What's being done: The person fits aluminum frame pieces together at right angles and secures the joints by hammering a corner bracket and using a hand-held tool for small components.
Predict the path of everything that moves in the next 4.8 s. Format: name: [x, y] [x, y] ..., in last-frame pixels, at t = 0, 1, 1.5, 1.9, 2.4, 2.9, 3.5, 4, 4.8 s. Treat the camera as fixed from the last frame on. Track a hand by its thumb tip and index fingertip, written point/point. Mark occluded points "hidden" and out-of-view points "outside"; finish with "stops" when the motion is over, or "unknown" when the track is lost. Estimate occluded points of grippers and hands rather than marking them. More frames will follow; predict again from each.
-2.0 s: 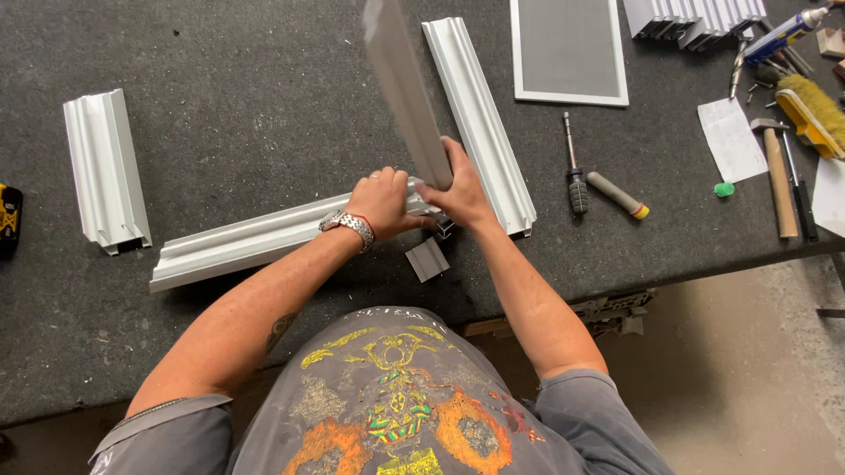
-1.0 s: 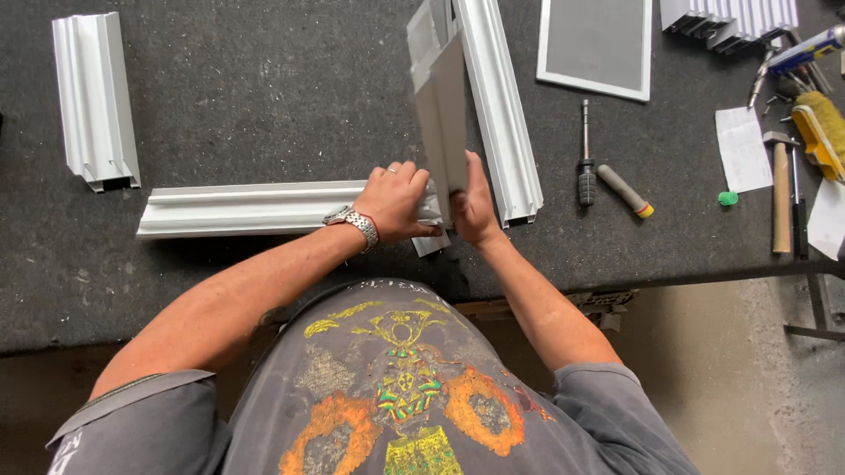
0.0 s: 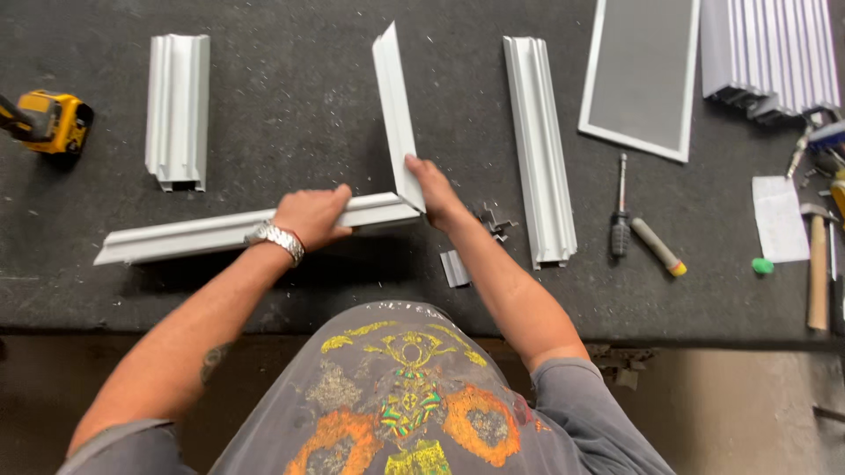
long mitered aluminum profile: [257, 228] [320, 244] [324, 238] hidden hidden hidden [301, 243] stops
short mitered aluminum profile: [397, 119] [373, 157] [373, 166] [414, 153] stops
long mitered aluminum profile: [540, 150] [537, 137] [549, 166] stops
wooden-handled hammer: [819, 264] [819, 264] [819, 264] [819, 264] [819, 264] [784, 275] [799, 297] [697, 249] [251, 300]
small green cap: [762, 267] [762, 267] [762, 267] [762, 267] [762, 267] [762, 267] [661, 258] [524, 247] outside
left hand: [352, 234]/[338, 206] [328, 264]/[308, 242] [325, 255]/[308, 233] unknown
right hand: [402, 159]/[403, 166] [555, 231]/[563, 223] [767, 288]/[791, 290] [782, 275]/[794, 273] [769, 309]/[802, 309] [767, 301]/[792, 313] [775, 314]/[786, 331] [656, 294]/[667, 297] [281, 325]/[280, 305]

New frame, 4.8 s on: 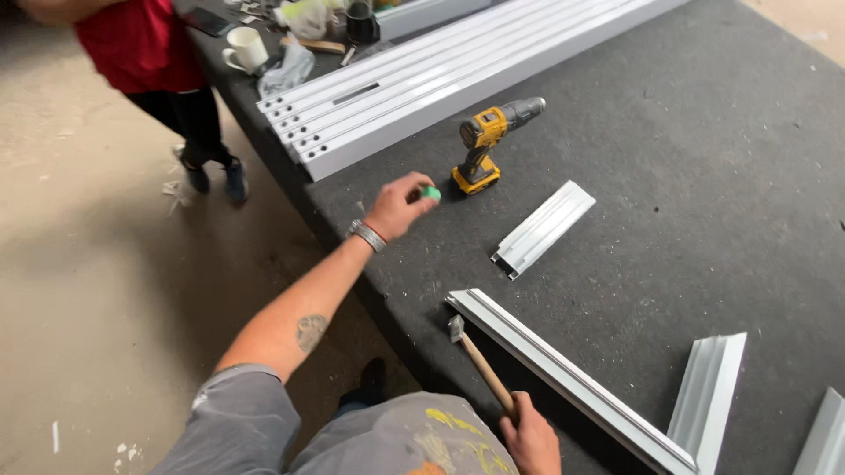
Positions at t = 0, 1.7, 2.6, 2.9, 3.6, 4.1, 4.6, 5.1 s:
long mitered aluminum profile: [570, 383] [570, 383] [570, 383] [542, 358] [523, 338] [531, 336] [525, 333] [525, 332]
short mitered aluminum profile: [706, 400] [706, 400] [706, 400] [706, 400] [698, 390] [692, 381] [678, 380] [676, 378]
wooden-handled hammer: [488, 376] [412, 258] [436, 334] [531, 459] outside outside outside outside
right hand: [502, 422]/[509, 405] [400, 274]/[412, 283] [417, 343]/[426, 345] [503, 467]/[506, 467] outside outside outside outside

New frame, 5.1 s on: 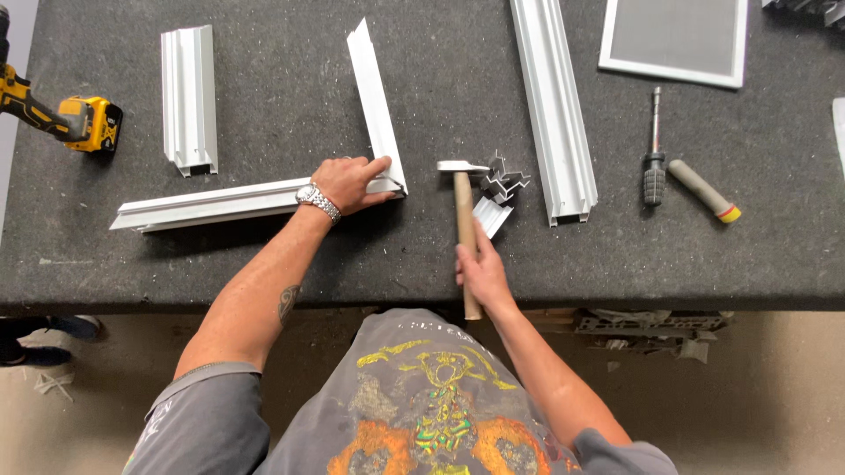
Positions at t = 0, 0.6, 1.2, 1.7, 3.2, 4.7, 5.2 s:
long mitered aluminum profile: [255, 202] [250, 202] [244, 202] [238, 202] [204, 203] [203, 179] [216, 172]
short mitered aluminum profile: [375, 106] [370, 102] [363, 100] [359, 102] [365, 119] [353, 111] [364, 120]
wooden-handled hammer: [466, 231] [448, 240] [449, 232] [437, 232] [411, 188] stops
left hand: [390, 193]/[387, 163] [389, 190]/[374, 169] [383, 198]/[370, 151] [333, 199]/[320, 178] [293, 200]/[292, 194] [327, 215]/[307, 186] [333, 219]/[335, 167]
right hand: [453, 257]/[463, 235] [444, 254]/[456, 224] [445, 246]/[456, 221] [422, 255]/[439, 226] [335, 125]/[365, 129] [307, 162]/[327, 162] [374, 172]/[383, 155]

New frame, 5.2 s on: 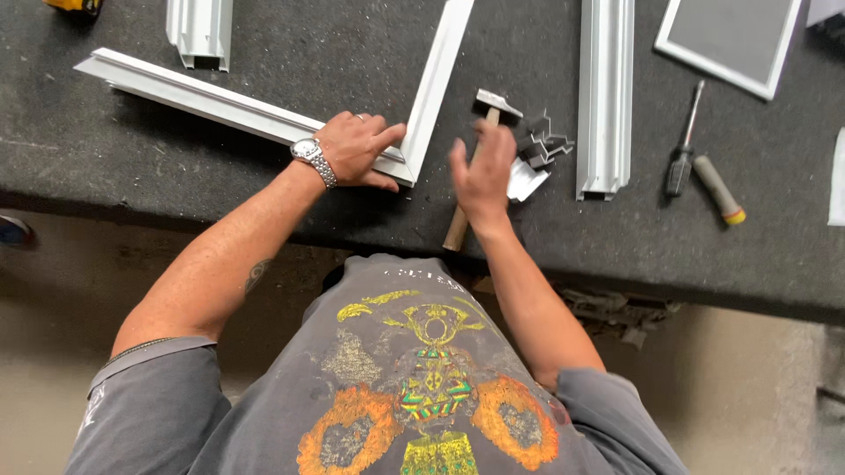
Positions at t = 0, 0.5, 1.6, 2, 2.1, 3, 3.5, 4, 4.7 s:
long mitered aluminum profile: [251, 115] [261, 128] [242, 129] [251, 126] [250, 128] [200, 96] [193, 91] stops
short mitered aluminum profile: [437, 79] [424, 70] [406, 76] [408, 70] [409, 73] [379, 79] [382, 79] [383, 82] [373, 77]
wooden-handled hammer: [475, 169] [477, 226] [360, 221] [366, 212] [353, 218] [433, 168] [442, 153] [430, 187] [314, 227]
left hand: [391, 188]/[402, 131] [379, 167]/[414, 106] [339, 128]/[313, 116] [337, 129]/[313, 120] [335, 129]/[310, 119] [360, 104]/[337, 103] [362, 111]/[345, 111] [364, 116]/[346, 113] [304, 150]/[291, 126]
right hand: [454, 145]/[469, 127] [468, 249]/[480, 225] [347, 234]/[363, 224] [347, 232]/[362, 222] [346, 237]/[360, 227] [429, 163]/[415, 136] [432, 150]/[420, 129] [432, 191]/[419, 164] [302, 242]/[317, 219]

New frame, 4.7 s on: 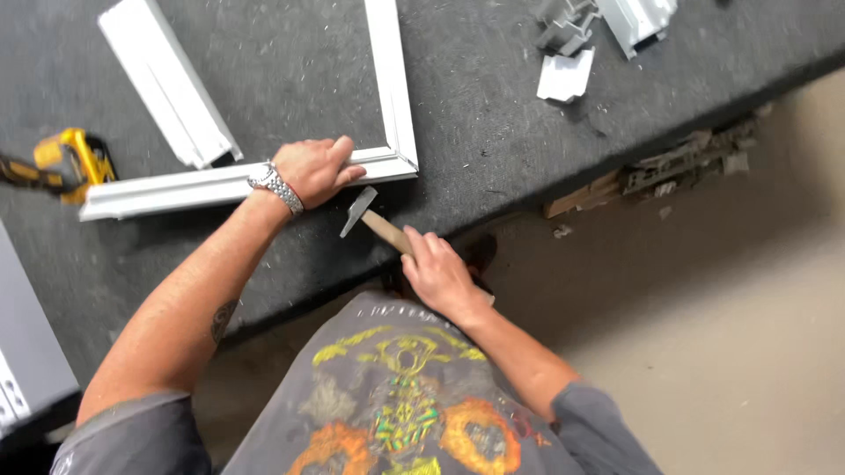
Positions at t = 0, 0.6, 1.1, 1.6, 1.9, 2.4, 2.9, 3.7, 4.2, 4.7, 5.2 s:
short mitered aluminum profile: [391, 73] [391, 89] [397, 91] [393, 82] [393, 83] [388, 86] [388, 84] [399, 102] [395, 101] stops
wooden-handled hammer: [407, 247] [364, 261] [370, 265] [465, 254] [460, 246] [465, 231] [470, 226] [490, 227] [499, 193] [482, 224] [493, 197]
left hand: [365, 179]/[340, 165] [356, 172]/[337, 168] [360, 173]/[339, 169] [398, 193]/[419, 125] [397, 185]/[417, 125] [394, 184]/[414, 125] [393, 185]/[414, 128] [416, 38]/[378, 11] [406, 39]/[377, 30] [401, 49]/[384, 48] [405, 48]/[386, 49]
right hand: [404, 265]/[405, 237] [357, 264]/[365, 248] [362, 277]/[369, 257] [460, 240]/[447, 230] [462, 226]/[463, 210] [468, 210]/[474, 182] [474, 203]/[479, 174] [451, 237]/[469, 222] [460, 215]/[478, 198] [452, 240]/[471, 224] [456, 219]/[476, 205]

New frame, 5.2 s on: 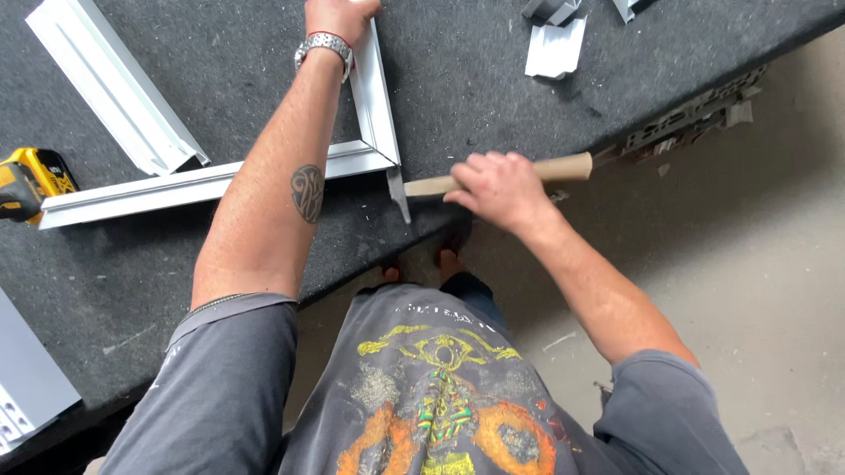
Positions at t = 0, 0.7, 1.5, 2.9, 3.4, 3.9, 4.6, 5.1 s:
long mitered aluminum profile: [218, 182] [221, 190] [222, 187] [217, 189] [215, 187] [200, 186] [193, 195] [200, 194]
short mitered aluminum profile: [371, 79] [374, 89] [365, 72] [354, 71] [360, 92] [345, 40] [339, 46] [337, 45]
wooden-handled hammer: [482, 178] [480, 201] [441, 234] [454, 230] [451, 199] [424, 127] stops
left hand: [377, 9]/[355, 11] [377, 12]/[348, 7] [332, 186]/[310, 157] [330, 182]/[300, 162] [327, 187]/[302, 157] [317, 167]/[293, 156] [350, 178]/[322, 159] [365, 180]/[336, 154]
right hand: [443, 205]/[464, 189] [443, 213]/[458, 197] [442, 209]/[455, 178] [450, 206]/[458, 177] [439, 192]/[446, 157] [352, 75]/[367, 33] [336, 79]/[361, 53] [323, 74]/[359, 74]

